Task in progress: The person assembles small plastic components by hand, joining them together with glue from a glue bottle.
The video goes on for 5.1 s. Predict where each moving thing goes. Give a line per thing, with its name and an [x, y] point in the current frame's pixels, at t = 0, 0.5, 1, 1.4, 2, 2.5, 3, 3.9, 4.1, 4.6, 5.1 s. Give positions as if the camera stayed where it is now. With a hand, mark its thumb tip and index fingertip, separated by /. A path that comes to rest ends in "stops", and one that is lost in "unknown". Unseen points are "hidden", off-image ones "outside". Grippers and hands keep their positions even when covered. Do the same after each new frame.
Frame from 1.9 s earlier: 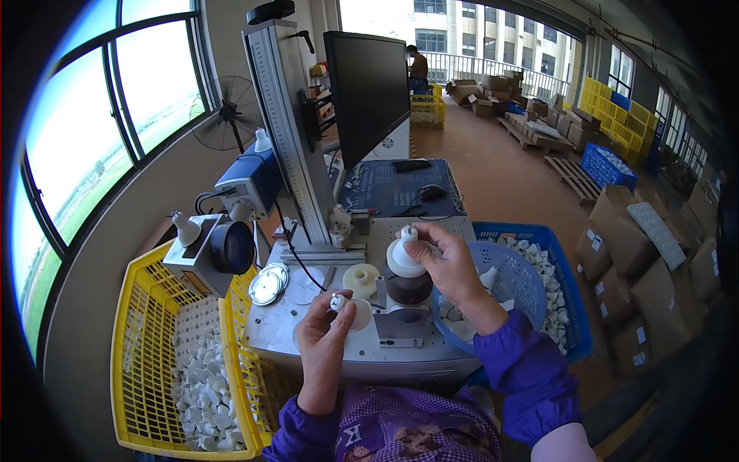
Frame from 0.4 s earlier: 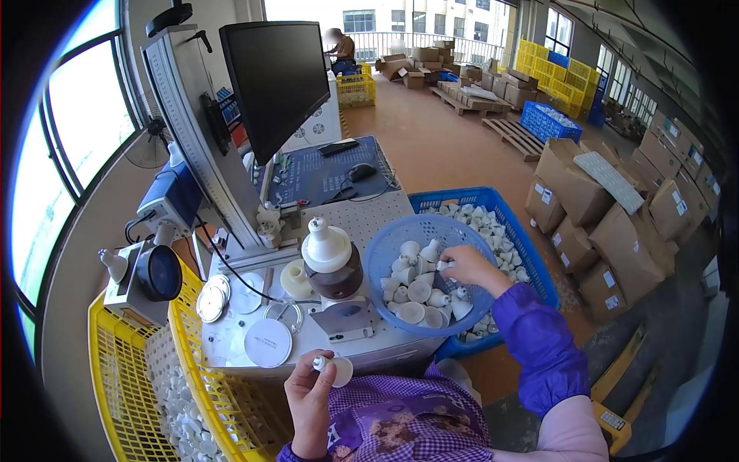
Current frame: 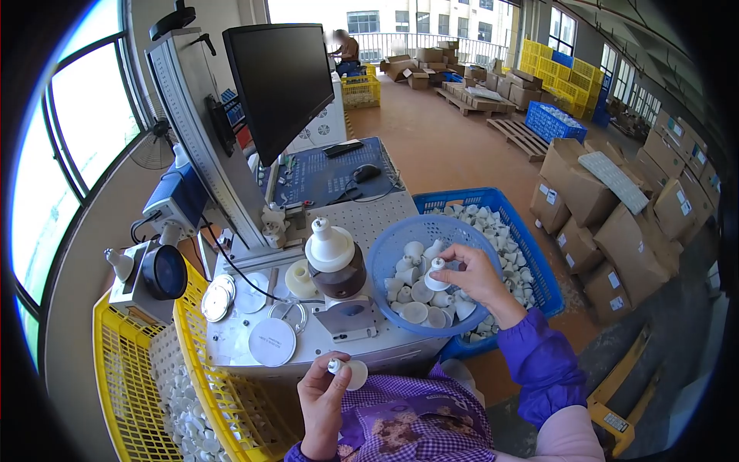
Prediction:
white plastic lamp cup: [348, 372] [343, 373] [306, 240] [248, 311] [278, 343] [295, 348] [313, 353] [340, 380] [337, 384] [347, 392] [337, 381]
white plastic lamp cup: [327, 240] [327, 240] [331, 240] [275, 291] [306, 325] [324, 332] [342, 340] [363, 370] [361, 373] [375, 382] [371, 365]
white plastic lamp cup: [438, 275] [433, 286] [393, 248] [326, 238] stops
white plastic lamp cup: hidden hidden hidden hidden hidden hidden hidden [463, 303] [461, 304] [457, 262] [443, 277]
left hand: [349, 369]/[347, 359] [344, 365]/[344, 359] [325, 235]/[304, 219] [270, 288]/[263, 280] [301, 326]/[296, 317] [321, 334]/[315, 325] [339, 342]/[334, 332] [359, 367]/[355, 362] [358, 371]/[354, 367] [367, 381]/[366, 375] [369, 374]/[362, 358]
right hand: [435, 276]/[438, 263] [430, 283]/[433, 273] [388, 246]/[393, 233] [316, 235]/[326, 222] [313, 238]/[325, 225] [314, 239]/[324, 224] [316, 239]/[323, 226] [475, 294]/[469, 283] [463, 297]/[454, 285] [456, 260]/[458, 255] [443, 273]/[441, 265]

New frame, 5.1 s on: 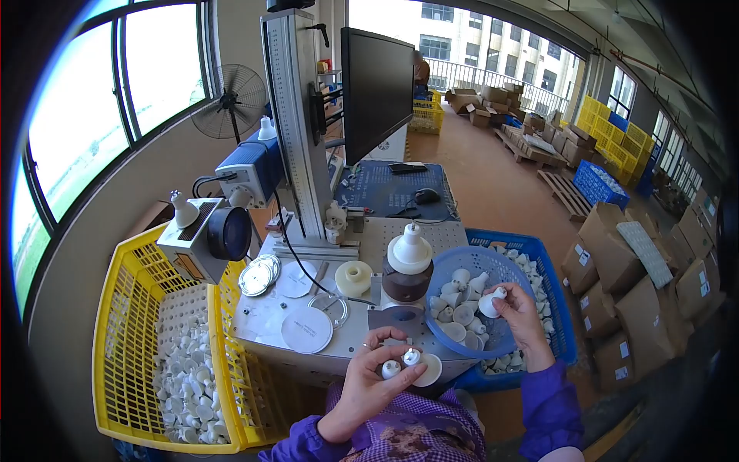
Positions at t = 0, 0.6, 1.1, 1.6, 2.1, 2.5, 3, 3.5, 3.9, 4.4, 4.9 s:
white plastic lamp cup: [391, 373] [405, 238] [292, 319] [306, 353] [316, 360] [324, 366] [328, 377] [347, 386] [223, 386] hidden hidden
white plastic lamp cup: [421, 365] [434, 247] [325, 297] [333, 337] [343, 346] [350, 351] [351, 362] [370, 372] [233, 360] hidden hidden
white plastic lamp cup: [411, 244] [416, 251] [324, 280] [336, 322] [344, 330] [354, 336] [356, 352] [374, 362] [231, 348] hidden hidden
white plastic lamp cup: [492, 303] [477, 253] [409, 243] stops
white plastic lamp cup: hidden hidden hidden hidden hidden hidden hidden [491, 311] [486, 296] [483, 307] [481, 303]
left hand: [424, 370]/[419, 355] [438, 241]/[424, 238] [314, 296]/[315, 283] [325, 338]/[326, 326] [335, 346]/[336, 335] [343, 351]/[344, 340] [344, 362]/[345, 351] [363, 371]/[360, 356] [222, 365]/[222, 351] [192, 367]/[181, 361] [398, 305]/[390, 284]
right hand: [494, 298]/[493, 292] [478, 253]/[477, 239] [403, 242]/[410, 228] [401, 244]/[414, 230] [404, 243]/[414, 226] [407, 244]/[411, 226] [488, 244]/[487, 237] [496, 311]/[488, 303] [485, 299]/[482, 287] [482, 307]/[487, 296] [482, 299]/[482, 289]

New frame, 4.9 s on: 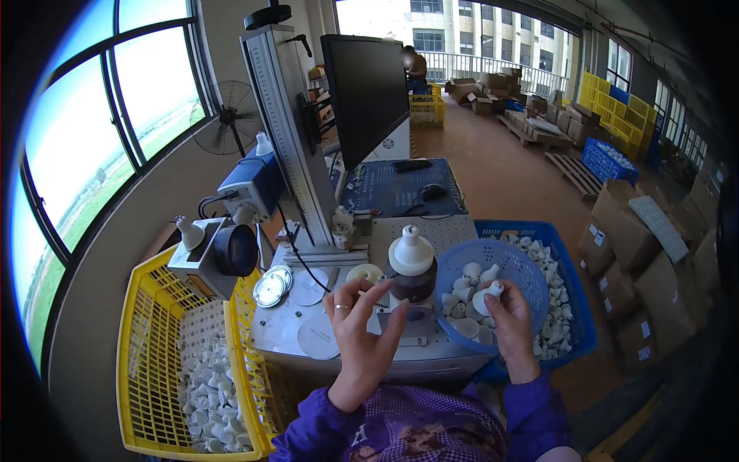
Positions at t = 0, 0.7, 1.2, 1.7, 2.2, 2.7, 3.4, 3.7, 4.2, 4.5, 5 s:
white plastic lamp cup: [410, 246] [354, 293] [372, 321] [391, 336] [399, 362] [404, 372] [405, 375] [375, 352] [380, 244] [335, 301] [357, 331]
white plastic lamp cup: [488, 298] [408, 246] [408, 247] [407, 247] [411, 246] [411, 246] [411, 246] [411, 246] [407, 243] [363, 281] [381, 315]
white plastic lamp cup: hidden hidden hidden hidden hidden [495, 314] [500, 298] [498, 299] [456, 250] [408, 246] [407, 247]
left hand: [400, 308]/[390, 287] [354, 287]/[353, 275] [375, 316]/[372, 305] [395, 333]/[393, 321] [402, 357]/[402, 348] [410, 366]/[409, 357] [413, 367]/[413, 363] [403, 335]/[394, 338] [408, 244]/[390, 228] [364, 280]/[349, 268] [381, 313]/[372, 302]
right hand: [489, 294]/[488, 284] [401, 244]/[409, 229] [400, 247]/[410, 229] [398, 248]/[414, 230] [495, 261]/[494, 254] [495, 323]/[489, 310] [501, 300]/[499, 291] [498, 297]/[497, 287] [455, 248]/[454, 234] [401, 243]/[408, 229] [402, 242]/[408, 229]

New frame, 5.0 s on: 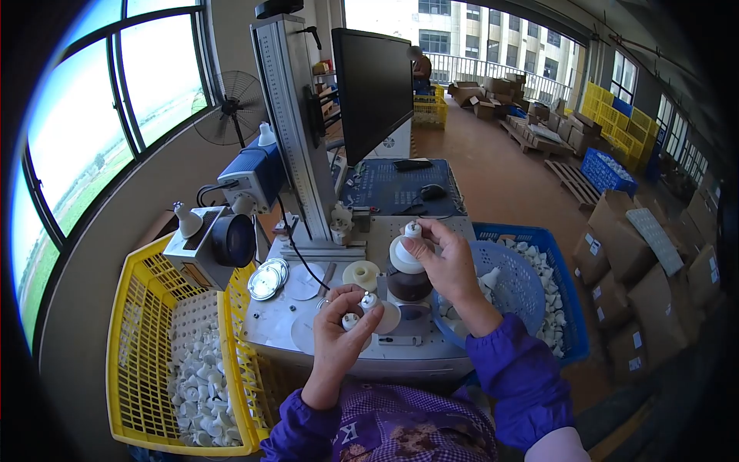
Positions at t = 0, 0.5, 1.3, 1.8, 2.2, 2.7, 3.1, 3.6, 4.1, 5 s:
white plastic lamp cup: [354, 328] [368, 338] [383, 388] [387, 390] [390, 361] [391, 253] [310, 326] [322, 358] [328, 367] [227, 387]
white plastic lamp cup: [380, 312] [394, 326] [404, 376] [409, 379] [418, 347] [420, 247] [337, 305] [346, 341] [351, 352] [230, 362]
white plastic lamp cup: [409, 245] [411, 245] [412, 245] [412, 245] [412, 245] [431, 244] [340, 291] [348, 328] [355, 339] [233, 351]
white plastic lamp cup: hidden hidden [481, 277] [485, 274] [480, 297] [461, 252] [407, 244] stops
left hand: [380, 311]/[371, 299] [395, 328]/[387, 317] [404, 374]/[399, 368] [410, 378]/[405, 371] [422, 348]/[413, 335] [423, 238]/[415, 232] [328, 304]/[329, 297] [337, 341]/[339, 333] [341, 352]/[344, 342] [239, 376]/[228, 362]
right hand: [405, 239]/[411, 227] [423, 240]/[428, 223] [479, 275]/[486, 277] [487, 271]/[484, 265] [484, 294]/[478, 285] [464, 251]/[463, 239] [402, 241]/[411, 228] [400, 243]/[414, 229] [423, 239]/[426, 224] [502, 307]/[487, 302]

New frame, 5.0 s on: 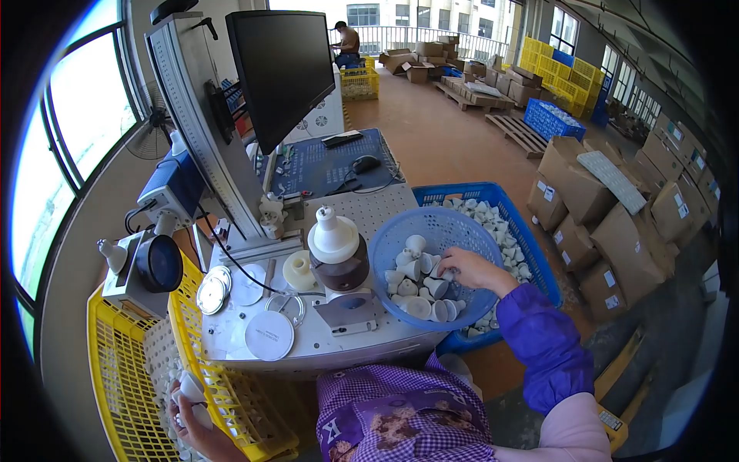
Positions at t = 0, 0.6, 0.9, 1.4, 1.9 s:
white plastic lamp cup: [330, 229] [330, 229] [330, 229] [330, 229] [282, 276]
white plastic lamp cup: hidden [451, 257] [453, 252] [426, 258] [330, 229]
left hand: [198, 404]/[185, 392] [174, 420]/[165, 419] [238, 375]/[228, 369] [331, 236]/[307, 211] [276, 278]/[265, 263]
right hand: [456, 274]/[439, 271] [460, 271]/[445, 262] [450, 265]/[446, 247] [424, 263]/[424, 245] [321, 229]/[332, 206]

